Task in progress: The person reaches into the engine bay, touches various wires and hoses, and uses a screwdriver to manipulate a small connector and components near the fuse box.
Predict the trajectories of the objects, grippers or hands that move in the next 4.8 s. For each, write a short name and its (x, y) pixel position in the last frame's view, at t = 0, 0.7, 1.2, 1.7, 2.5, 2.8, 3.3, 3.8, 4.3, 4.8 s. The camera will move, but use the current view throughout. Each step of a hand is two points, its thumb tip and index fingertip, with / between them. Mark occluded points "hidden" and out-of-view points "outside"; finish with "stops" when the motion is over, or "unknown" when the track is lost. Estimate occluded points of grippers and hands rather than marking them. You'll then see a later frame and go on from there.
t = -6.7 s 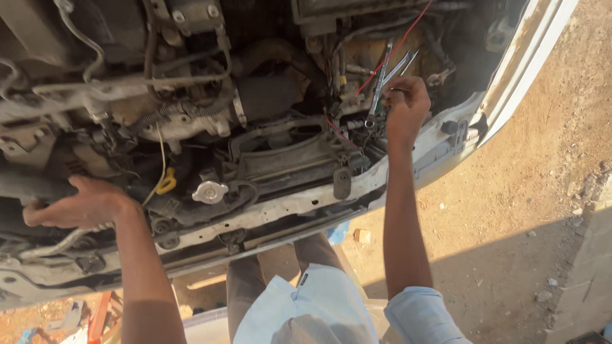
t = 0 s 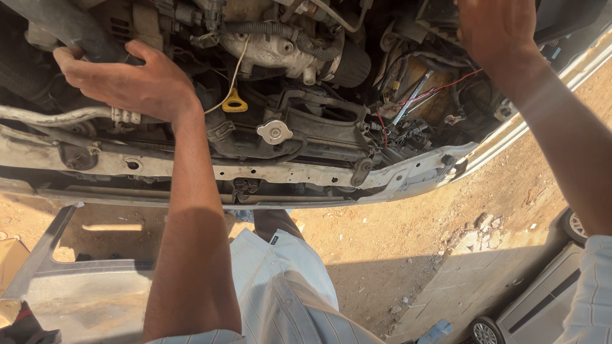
left hand: (123, 46)/(59, 47) (125, 45)/(60, 48) (126, 47)/(62, 45) (112, 35)/(40, 34) (103, 32)/(23, 27) (111, 38)/(36, 34) (114, 39)/(40, 36) (115, 39)/(43, 33) (112, 39)/(40, 36) (107, 38)/(30, 35)
right hand: outside/(474, 8) (496, 3)/(490, 16) outside/(486, 3) (485, 1)/outside outside outside (483, 11)/outside (471, 6)/(468, 12) (467, 0)/(461, 16) outside

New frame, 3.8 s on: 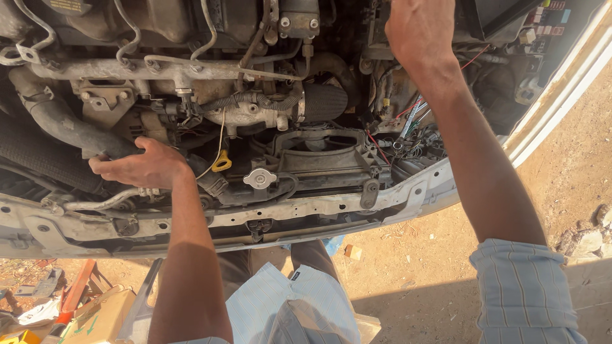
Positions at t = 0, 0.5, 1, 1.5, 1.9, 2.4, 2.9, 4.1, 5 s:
small yellow-handled screwdriver: hidden hidden hidden (376, 7) (381, 7) (388, 8) (395, 8) (391, 18) hidden
left hand: (139, 143)/(93, 157) (136, 144)/(92, 160) (131, 145)/(85, 162) (129, 147)/(84, 163) (131, 147)/(83, 163) (131, 148)/(82, 165) (133, 149)/(85, 166) (135, 150)/(85, 168) (122, 154)/(74, 169)
right hand: (404, 7)/(403, 13) (400, 3)/(399, 19) outside outside (386, 15)/outside (383, 5)/outside outside (408, 25)/(399, 11) outside

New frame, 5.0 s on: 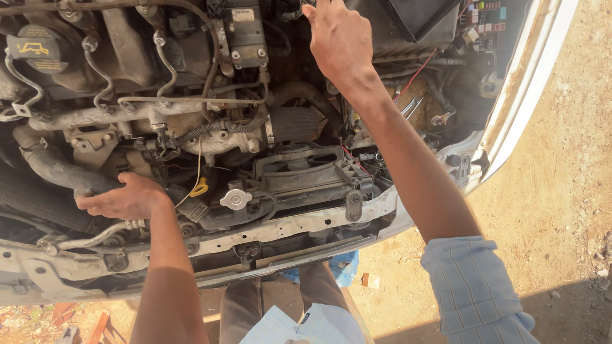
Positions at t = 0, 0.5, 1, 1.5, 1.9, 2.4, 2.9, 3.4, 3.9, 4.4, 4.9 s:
small yellow-handled screwdriver: hidden hidden hidden hidden hidden (325, 28) (324, 33) (324, 38) (321, 38) stops
left hand: (121, 181)/(78, 197) (120, 180)/(81, 192) (120, 186)/(81, 196) (122, 186)/(77, 203) (125, 185)/(84, 197) (123, 185)/(83, 199) (125, 185)/(83, 202) (124, 186)/(83, 204) (124, 188)/(81, 208) (125, 187)/(83, 205) (124, 189)/(83, 210)
right hand: (311, 13)/(320, 3) (306, 24)/outside (322, 14)/outside (331, 29)/(334, 18) (318, 26)/(332, 17) (321, 39)/(337, 23) (323, 28)/(341, 23) (328, 42)/(343, 32) (323, 33)/(340, 36) (320, 34)/(346, 32) (329, 26)/(347, 24)

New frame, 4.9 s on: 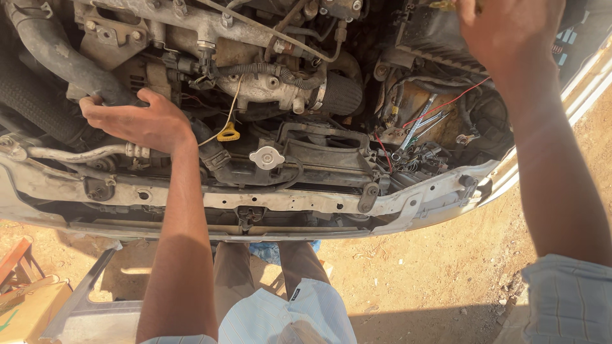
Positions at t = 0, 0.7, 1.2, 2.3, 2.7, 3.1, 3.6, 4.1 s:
small yellow-handled screwdriver: (446, 5) (436, 179) (427, 171) (428, 170) (426, 169) (425, 169) (425, 165) (419, 164)
left hand: (137, 97)/(81, 105) (141, 79)/(83, 76) (114, 50)/(69, 54) (115, 71)/(75, 67) (100, 53)/(23, 63) (108, 71)/(44, 64) (119, 77)/(68, 65) (126, 78)/(78, 69)
right hand: outside (430, 184)/(437, 182) (430, 172)/(438, 171) (430, 173)/(436, 175) (428, 173)/(435, 172) (428, 172)/(434, 171) (427, 170)/(434, 168) (424, 169)/(429, 168)

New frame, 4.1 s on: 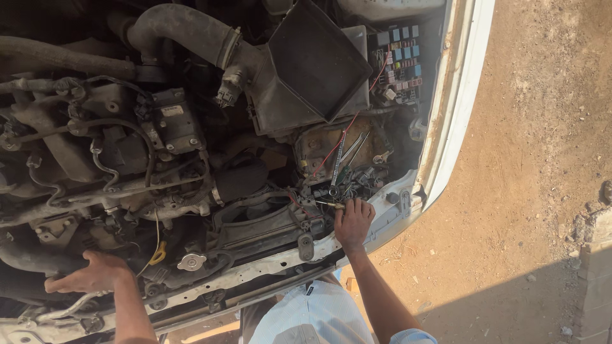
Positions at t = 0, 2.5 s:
small yellow-handled screwdriver: (335, 205) (347, 212)
right hand: (340, 208)/(346, 204) (353, 215)/(354, 211)

